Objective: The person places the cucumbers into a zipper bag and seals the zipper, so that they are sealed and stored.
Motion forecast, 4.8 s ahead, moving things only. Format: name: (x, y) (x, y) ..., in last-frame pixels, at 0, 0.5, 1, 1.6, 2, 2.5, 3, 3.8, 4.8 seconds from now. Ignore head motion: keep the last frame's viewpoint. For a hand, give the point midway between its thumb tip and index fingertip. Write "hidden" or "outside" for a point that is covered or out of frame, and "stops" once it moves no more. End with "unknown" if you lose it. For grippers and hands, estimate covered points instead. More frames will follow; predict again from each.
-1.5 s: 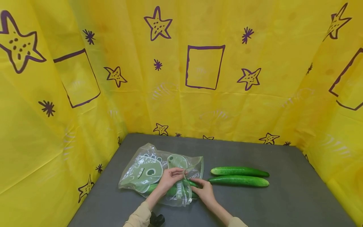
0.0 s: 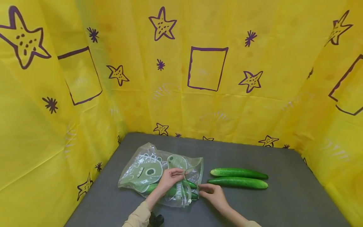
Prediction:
right hand: (197, 191) (207, 192) (222, 197) (244, 198) (257, 195) (269, 187) (263, 186) (258, 185) (257, 188)

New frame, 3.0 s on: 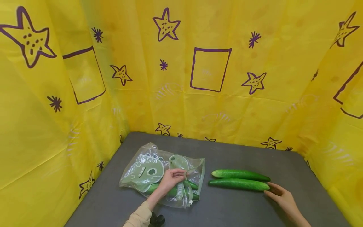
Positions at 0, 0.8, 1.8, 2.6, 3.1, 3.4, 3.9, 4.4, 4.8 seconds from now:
green cucumber: (239, 183) (239, 183) (239, 184) (240, 183) (240, 180) (242, 175) (245, 173) (236, 181) (231, 181)
right hand: (265, 189) (260, 188) (259, 190) (261, 189) (263, 187) (266, 183) (270, 179) (260, 185) (253, 186)

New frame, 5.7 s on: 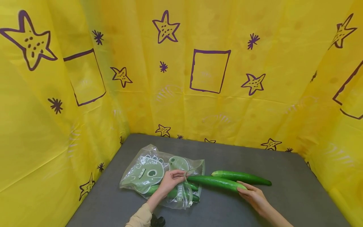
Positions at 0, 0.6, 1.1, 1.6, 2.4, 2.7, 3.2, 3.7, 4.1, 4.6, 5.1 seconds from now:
green cucumber: (215, 182) (204, 181) (195, 180) (188, 178) (179, 175) stops
right hand: (236, 187) (226, 187) (215, 187) (205, 185) (192, 182) (190, 181) (189, 181) (189, 181) (190, 181) (194, 183) (198, 185)

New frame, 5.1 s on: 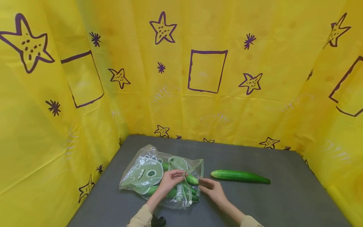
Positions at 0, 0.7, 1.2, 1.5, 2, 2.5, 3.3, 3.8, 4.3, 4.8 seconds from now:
right hand: (197, 185) (212, 191) (231, 195) (240, 195) (257, 191) (272, 186) (266, 181) (262, 182) stops

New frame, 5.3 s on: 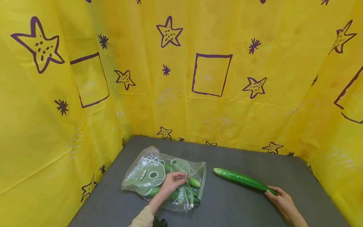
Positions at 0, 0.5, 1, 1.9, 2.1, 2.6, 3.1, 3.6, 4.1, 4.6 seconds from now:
green cucumber: (246, 180) (249, 178) (251, 172) (249, 170) (244, 173) (234, 179) (226, 180) (216, 180) (206, 177) (194, 173)
right hand: (264, 192) (270, 190) (275, 186) (275, 180) (270, 182) (255, 186) (246, 188) (237, 190) (227, 190) (213, 184)

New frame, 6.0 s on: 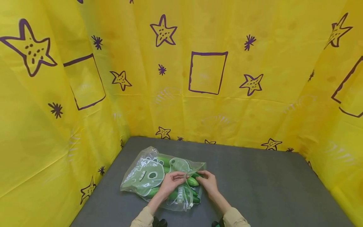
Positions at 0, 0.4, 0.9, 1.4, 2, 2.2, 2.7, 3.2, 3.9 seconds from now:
left hand: (184, 178) (184, 178) (184, 178) (185, 180) (193, 179) (195, 173) (200, 166) (204, 164) (201, 149)
right hand: (195, 177) (194, 177) (194, 178) (194, 178) (196, 179) (197, 179) (198, 180) (200, 182) (210, 187)

